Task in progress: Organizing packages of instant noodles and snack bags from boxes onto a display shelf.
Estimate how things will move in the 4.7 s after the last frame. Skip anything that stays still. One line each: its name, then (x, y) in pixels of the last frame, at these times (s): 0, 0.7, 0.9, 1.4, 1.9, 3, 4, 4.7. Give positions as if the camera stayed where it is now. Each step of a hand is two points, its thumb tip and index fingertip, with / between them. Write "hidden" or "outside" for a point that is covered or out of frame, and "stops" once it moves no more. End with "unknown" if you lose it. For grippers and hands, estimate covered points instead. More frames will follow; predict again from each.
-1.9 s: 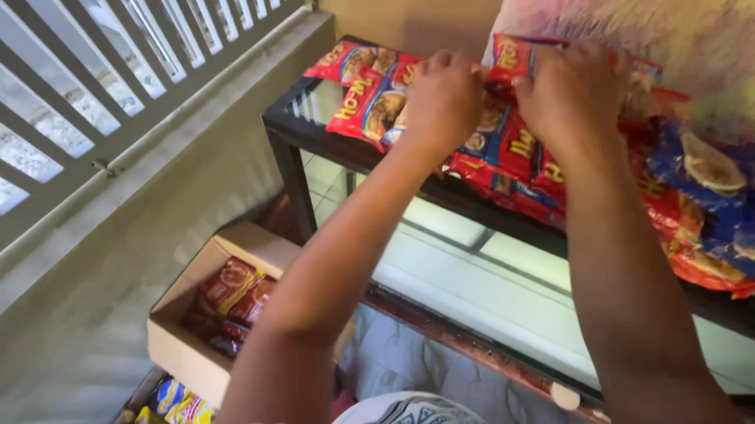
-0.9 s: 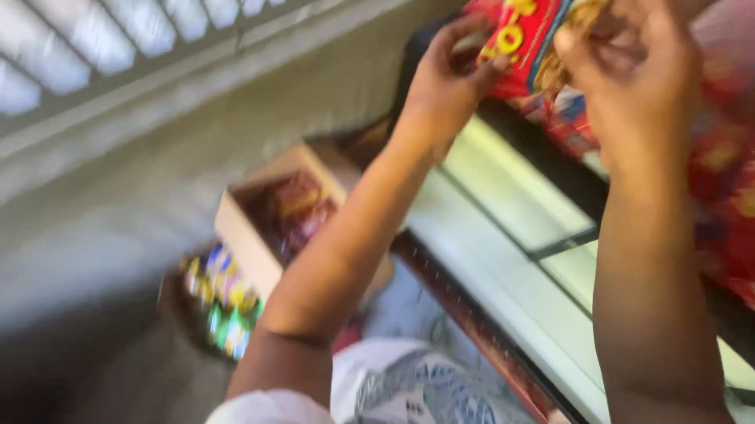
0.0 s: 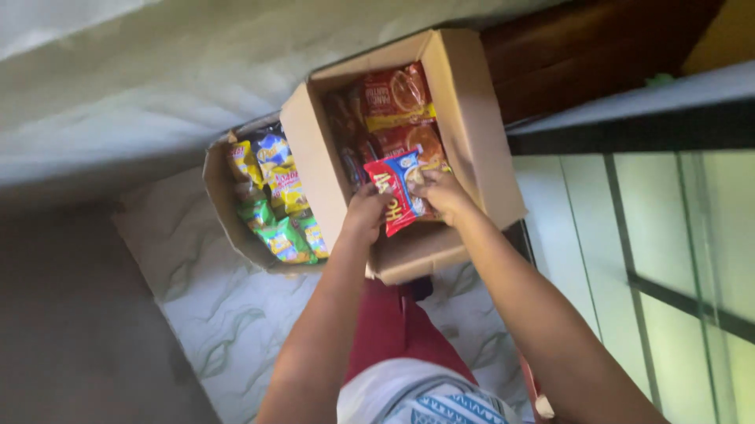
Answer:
red Ho-Mi noodle packet: (401, 188) (349, 121) (349, 118) (341, 106) stops
red Ho-Mi noodle packet: outside outside outside outside outside (665, 247) (380, 95) (392, 88)
left hand: (392, 192)/(390, 185) (364, 141)/(346, 119) (366, 143)/(350, 123) (403, 180)/(394, 148) outside (710, 312)/(673, 190) (361, 118)/(349, 82) (377, 123)/(363, 80)
right hand: (408, 186)/(409, 176) (357, 118)/(362, 114) (367, 120)/(378, 106) (465, 170)/(471, 149) outside outside (394, 101)/(402, 76) (399, 115)/(436, 77)

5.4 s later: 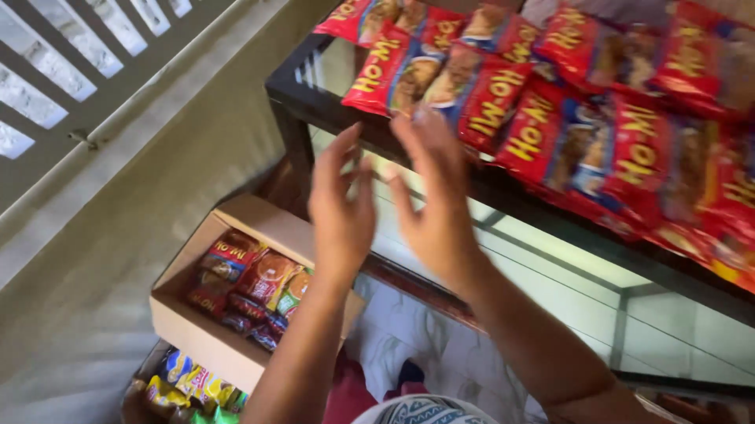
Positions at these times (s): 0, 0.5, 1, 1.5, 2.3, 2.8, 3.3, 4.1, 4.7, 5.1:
red Ho-Mi noodle packet: (478, 94) (478, 94) (376, 111) (248, 259) (256, 322) (245, 298) (237, 312) stops
red Ho-Mi noodle packet: (546, 135) (546, 135) (546, 135) (546, 135) (546, 135) (546, 135) (546, 135) (456, 206) (305, 260) (308, 271)
left hand: (365, 161)/(349, 131) (452, 105)/(432, 93) (346, 137)/(329, 115) (243, 275)/(224, 269) (247, 315)/(218, 317) (236, 284)/(232, 277) (339, 203)/(338, 185) (419, 174)/(435, 163) (271, 241)/(278, 230) (262, 246)/(273, 237)
right hand: (386, 170)/(395, 125) (476, 160)/(491, 121) (403, 165)/(396, 166) (255, 268)/(252, 249) (247, 312)/(247, 298) (243, 279)/(245, 271) (369, 219)/(357, 196) (452, 259)/(440, 242) (366, 276)/(365, 251) (379, 253)/(359, 251)

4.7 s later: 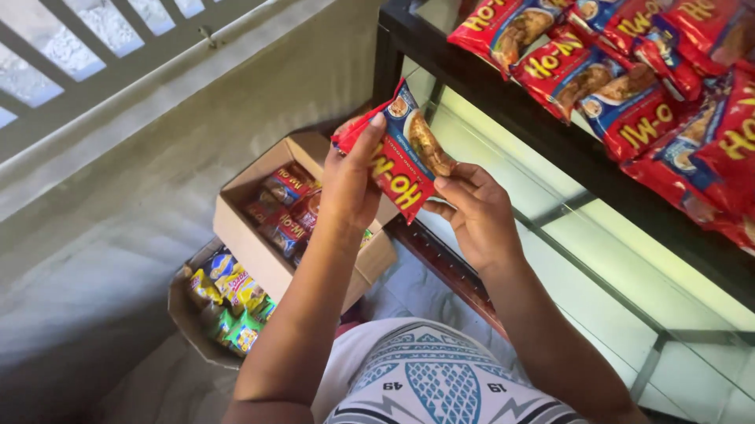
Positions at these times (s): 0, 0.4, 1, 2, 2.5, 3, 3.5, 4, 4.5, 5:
red Ho-Mi noodle packet: (398, 151) (399, 159) (409, 163) (403, 208) (357, 202) (316, 212) (308, 202) stops
red Ho-Mi noodle packet: (501, 28) (501, 28) (501, 28) (501, 28) (501, 28) (501, 28) (501, 28) (501, 28) (520, 13) (446, 62)
left hand: (377, 122)/(381, 119) (368, 125)/(376, 123) (371, 134)/(383, 133) (384, 166)/(392, 178) (322, 212)/(322, 211) (304, 227)/(285, 211) (296, 229)/(284, 207) (334, 141)/(329, 122) (501, 12)/outside (417, 90)/(380, 23)
right hand: (445, 181)/(446, 165) (464, 161)/(443, 161) (472, 211)/(455, 204) (419, 201)/(423, 173) (356, 192)/(358, 194) (321, 211)/(322, 210) (316, 199)/(318, 191) (349, 139)/(345, 132) (523, 38)/(540, 12) (514, 51)/(535, 19)

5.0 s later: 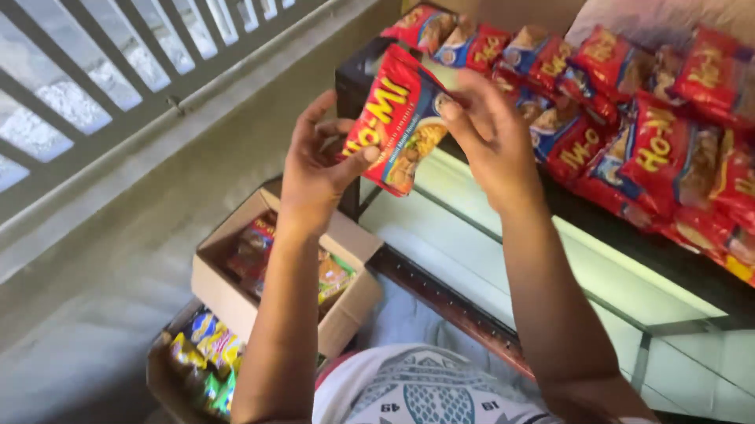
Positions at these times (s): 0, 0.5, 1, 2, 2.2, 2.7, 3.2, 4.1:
red Ho-Mi noodle packet: (399, 120) (403, 161) (452, 182) (413, 217) (418, 240) (395, 228) (339, 277) (317, 315)
left hand: (375, 150)/(335, 95) (363, 166)/(378, 158) (391, 154)/(402, 154) (393, 186)/(395, 175) (411, 198)/(406, 192) (366, 226)/(356, 204) (335, 269)/(330, 267) (289, 304)/(286, 306)
right hand: (454, 109)/(468, 81) (451, 159)/(453, 146) (497, 176)/(499, 176) (429, 222)/(450, 179) (416, 214)/(413, 200) (393, 201)/(389, 200) (340, 243)/(342, 247) (321, 297)/(311, 302)

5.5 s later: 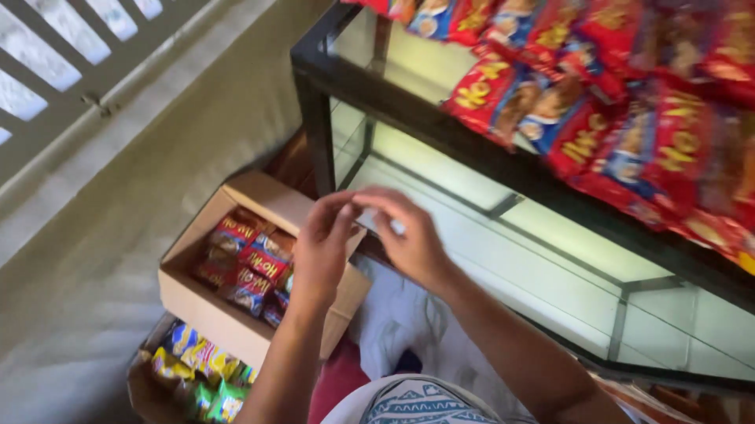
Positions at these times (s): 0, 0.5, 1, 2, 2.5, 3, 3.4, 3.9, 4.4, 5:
red Ho-Mi noodle packet: (495, 99) (500, 95) (442, 157) (419, 235) (375, 260) (362, 264) (350, 233) (293, 258) (320, 302) (322, 299)
left hand: (346, 211)/(350, 199) (470, 99)/(437, 102) (399, 161)/(389, 152) (329, 213)/(342, 209) (355, 210)/(367, 216) (313, 201)/(313, 191) (351, 263)/(340, 236) (307, 285)/(287, 272) (324, 320)/(327, 318) (307, 316)/(297, 294)
right hand: (376, 213)/(362, 196) (490, 150)/(513, 109) (533, 126)/(532, 94) (495, 196)/(489, 190) (453, 213)/(424, 193) (370, 240)/(373, 235) (356, 211)/(355, 212) (297, 259)/(294, 243) (324, 277)/(315, 283) (332, 275)/(332, 275)

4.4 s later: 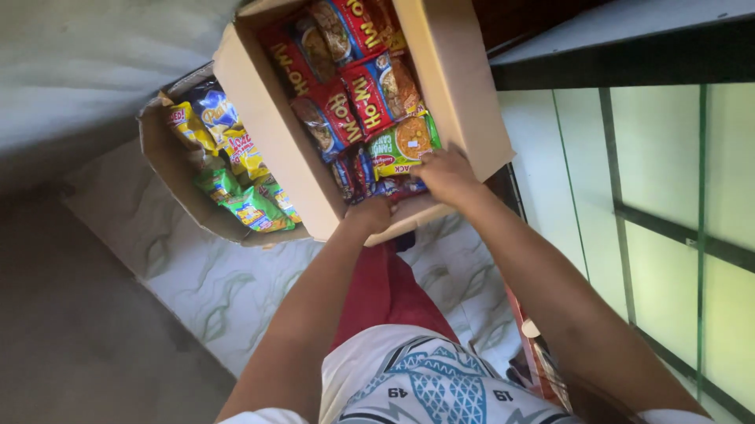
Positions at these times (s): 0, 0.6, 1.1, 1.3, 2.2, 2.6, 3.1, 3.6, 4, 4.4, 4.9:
red Ho-Mi noodle packet: hidden hidden hidden hidden hidden hidden hidden outside outside outside (481, 283)
left hand: (391, 212)/(392, 206) (380, 202)/(382, 166) (391, 202)/(382, 164) (398, 200)/(385, 161) outside unknown
right hand: (430, 181)/(414, 176) (434, 174)/(431, 171) (427, 167)/(418, 158) (427, 182)/(425, 151) outside unknown

